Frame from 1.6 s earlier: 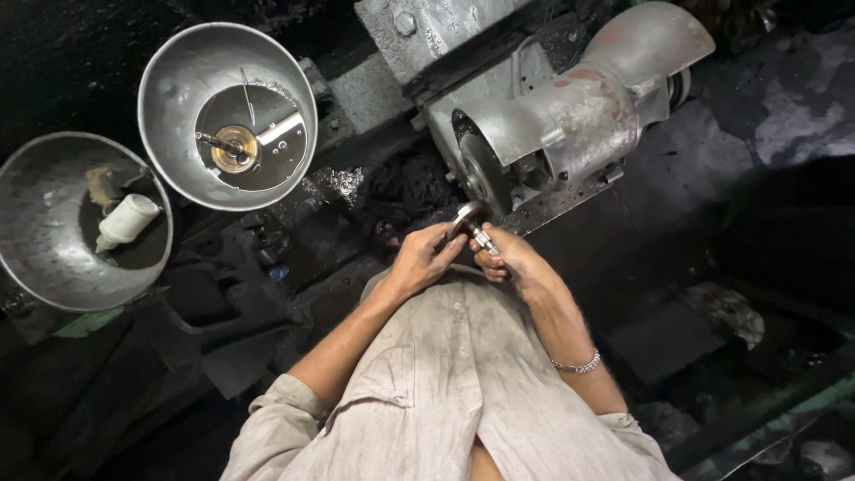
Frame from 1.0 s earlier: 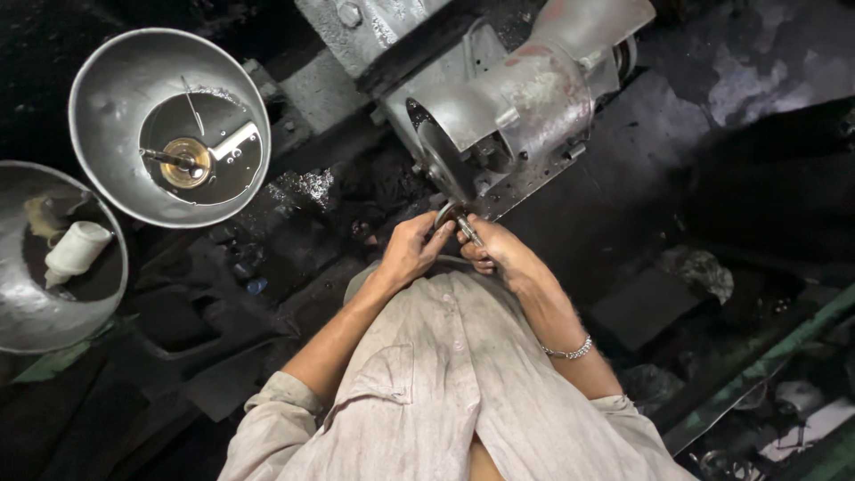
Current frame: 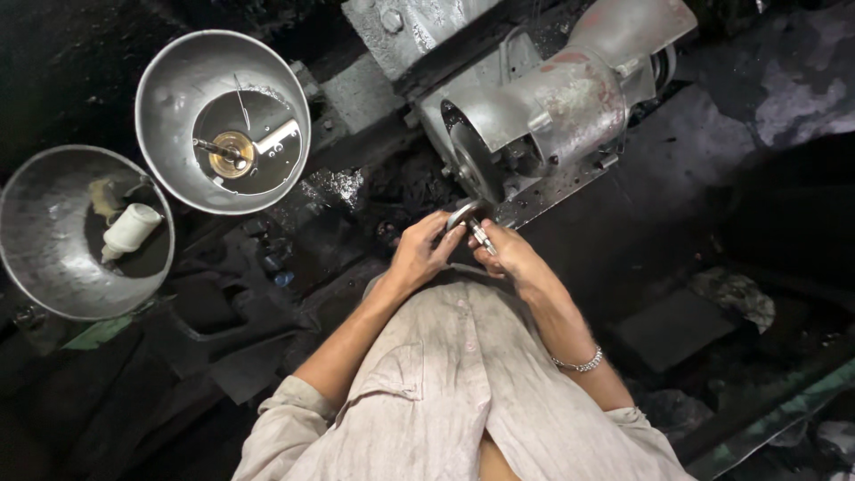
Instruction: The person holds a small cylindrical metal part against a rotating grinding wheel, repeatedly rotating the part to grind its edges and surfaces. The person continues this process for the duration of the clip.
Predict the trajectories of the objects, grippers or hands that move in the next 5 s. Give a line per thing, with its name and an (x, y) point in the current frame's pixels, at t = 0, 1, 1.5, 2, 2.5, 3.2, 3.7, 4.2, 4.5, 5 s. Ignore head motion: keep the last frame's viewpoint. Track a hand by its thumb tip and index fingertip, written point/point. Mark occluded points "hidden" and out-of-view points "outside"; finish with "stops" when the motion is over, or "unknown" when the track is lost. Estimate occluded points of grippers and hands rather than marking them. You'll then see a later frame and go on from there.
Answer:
metal disc with shaft: (469, 220) (483, 236) (472, 220) (483, 218) (476, 229) (479, 220) (493, 228) (473, 221) (486, 221) (485, 233)
left hand: (460, 231)/(459, 219) (479, 247)/(476, 230) (462, 239)/(457, 228) (480, 221)/(472, 211) (468, 243)/(465, 222) (479, 218)/(475, 208) (485, 239)/(484, 218) (464, 234)/(460, 223) (482, 225)/(479, 217) (477, 250)/(475, 228)
right hand: (486, 221)/(472, 245) (500, 237)/(489, 257) (491, 220)/(479, 244) (503, 218)/(493, 240) (494, 224)/(485, 249) (498, 219)/(490, 241) (505, 233)/(494, 248) (492, 223)/(481, 247) (505, 220)/(494, 244) (499, 227)/(492, 256)

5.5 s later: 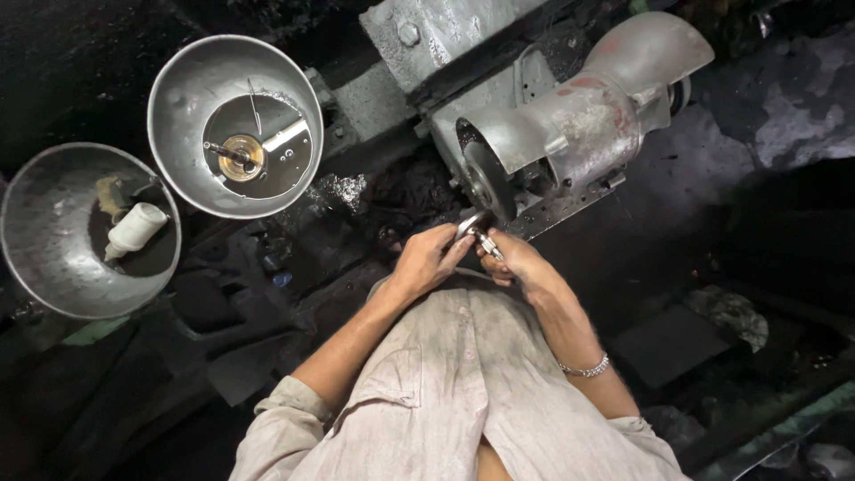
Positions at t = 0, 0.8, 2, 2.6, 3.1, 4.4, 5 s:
metal disc with shaft: (476, 231) (498, 242) (497, 232) (476, 231) (482, 233) (487, 233) (483, 244)
left hand: (470, 241)/(462, 236) (496, 247)/(486, 239) (494, 232)/(487, 228) (466, 248)/(466, 231) (481, 229)/(475, 221) (484, 234)/(475, 229) (471, 263)/(470, 242)
right hand: (493, 229)/(483, 253) (506, 248)/(498, 261) (509, 238)/(502, 254) (490, 236)/(485, 254) (494, 239)/(493, 251) (504, 232)/(495, 254) (498, 242)/(486, 264)

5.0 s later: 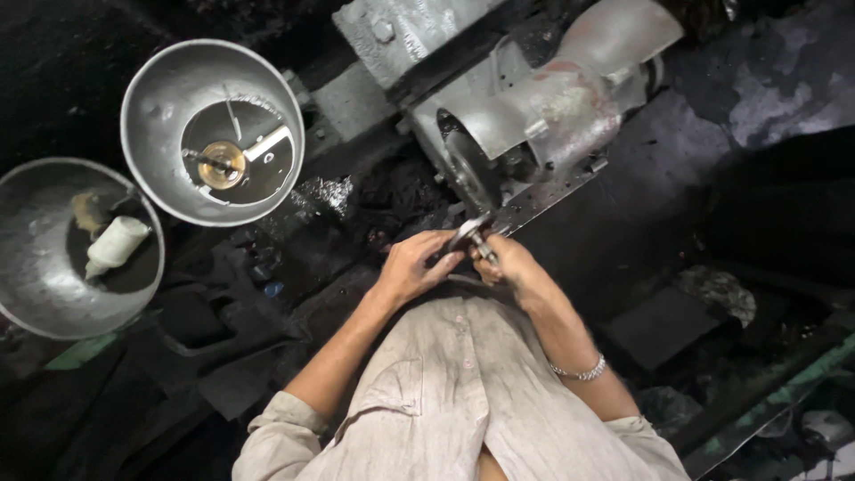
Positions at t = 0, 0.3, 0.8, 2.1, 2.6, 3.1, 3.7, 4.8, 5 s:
left hand: (461, 255)/(459, 234) (455, 235)/(450, 222) (476, 211)/(458, 217) (473, 211)/(455, 215) (467, 250)/(467, 226) (458, 242)/(456, 231) (477, 228)/(458, 231) (476, 220)/(462, 223) (480, 222)/(465, 225)

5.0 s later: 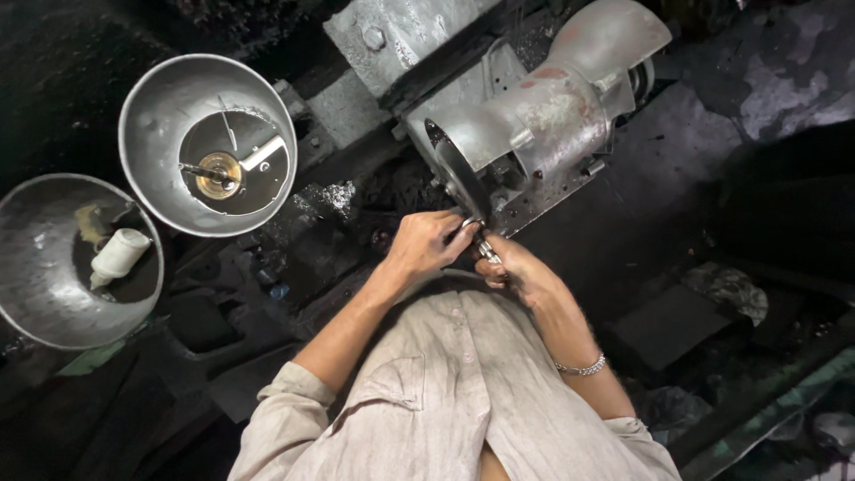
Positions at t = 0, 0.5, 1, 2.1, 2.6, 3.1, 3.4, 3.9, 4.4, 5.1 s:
metal disc with shaft: (476, 235) (459, 239) (462, 230) (460, 231) (476, 231) (463, 243) (462, 231) (469, 234) (459, 230) (475, 233)
left hand: (474, 229)/(459, 232) (446, 259)/(445, 245) (458, 230)/(448, 227) (453, 247)/(447, 244) (475, 229)/(456, 233) (453, 262)/(452, 242) (451, 242)/(447, 230) (472, 225)/(454, 226) (450, 248)/(445, 233) (475, 232)/(462, 227)

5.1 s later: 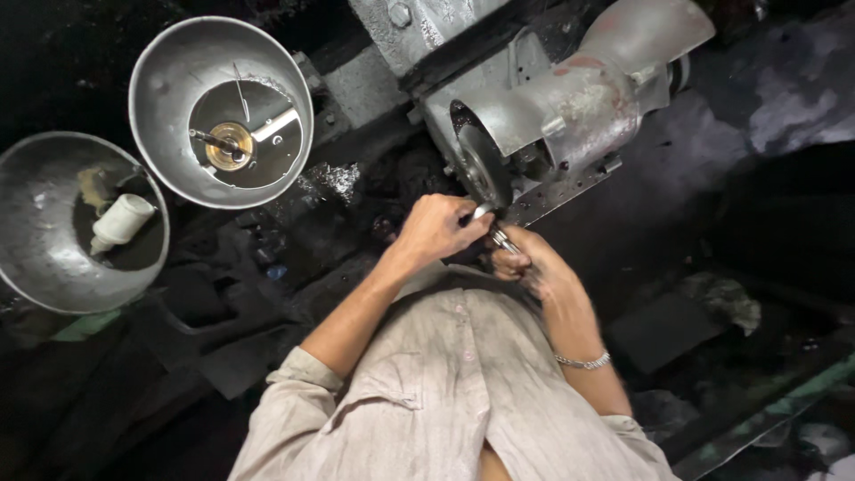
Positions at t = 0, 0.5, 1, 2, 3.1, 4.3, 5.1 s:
left hand: (490, 221)/(475, 216) (465, 250)/(466, 232) (495, 226)/(486, 221) (474, 213)/(465, 216) (482, 207)/(464, 213) (481, 223)/(470, 221) (486, 204)/(474, 209)
right hand: (501, 226)/(493, 246) (492, 223)/(483, 249) (513, 220)/(508, 247) (496, 210)/(488, 235) (500, 211)/(491, 235) (501, 216)/(494, 241) (505, 209)/(499, 232)

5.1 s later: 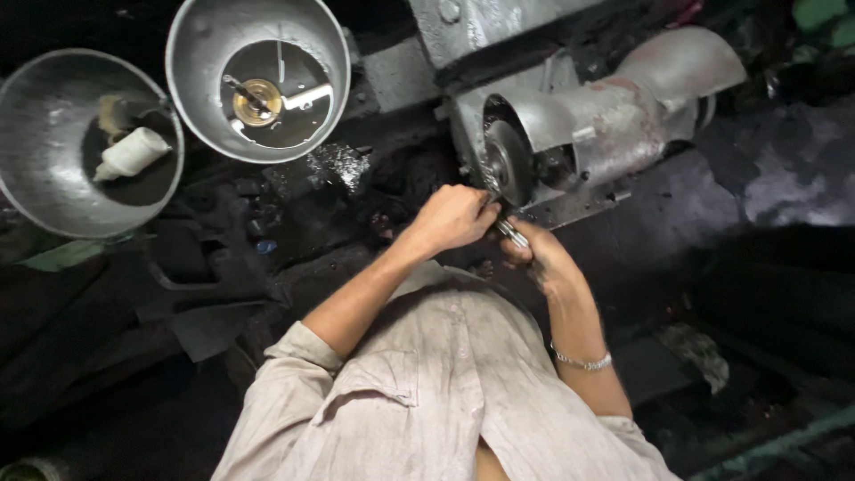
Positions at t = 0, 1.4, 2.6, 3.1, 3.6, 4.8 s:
metal disc with shaft: (497, 218) (488, 221) (490, 212) (502, 233) (523, 234) (498, 213)
left hand: (498, 206)/(484, 210) (476, 241)/(474, 227) (480, 218)/(476, 222) (497, 223)/(493, 227) (501, 223)/(522, 231) (484, 194)/(506, 204)
right hand: (513, 216)/(504, 237) (508, 219)/(492, 242) (509, 213)/(491, 235) (524, 232)/(516, 256) (542, 234)/(544, 227) (512, 213)/(512, 204)

